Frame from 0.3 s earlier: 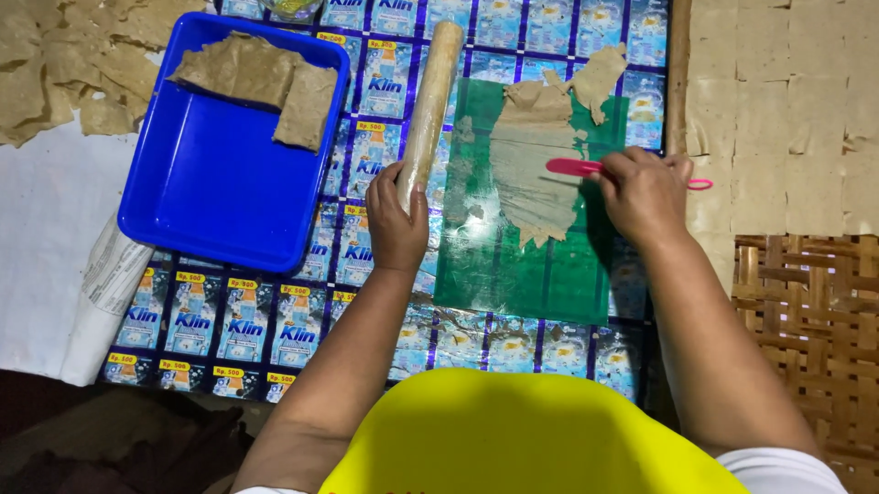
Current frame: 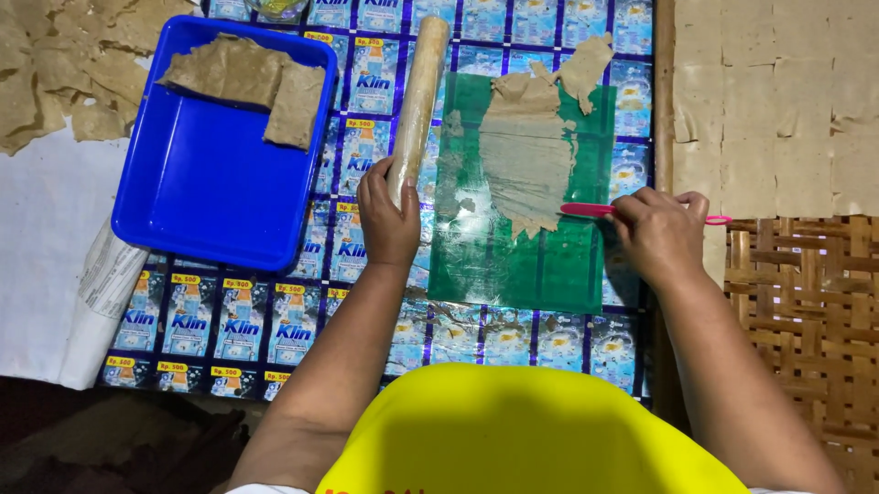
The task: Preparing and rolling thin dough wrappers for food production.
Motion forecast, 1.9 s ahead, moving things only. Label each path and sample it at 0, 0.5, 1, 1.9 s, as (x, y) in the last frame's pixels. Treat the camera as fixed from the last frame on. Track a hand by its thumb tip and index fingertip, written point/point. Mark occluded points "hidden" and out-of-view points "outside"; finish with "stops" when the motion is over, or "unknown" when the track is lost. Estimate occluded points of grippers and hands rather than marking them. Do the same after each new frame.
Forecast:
pink plastic knife: (644, 214) (621, 218) (558, 208) (547, 290)
right hand: (611, 216)/(617, 214) (588, 219)/(598, 219) (526, 213)/(536, 211) (543, 266)/(563, 258)

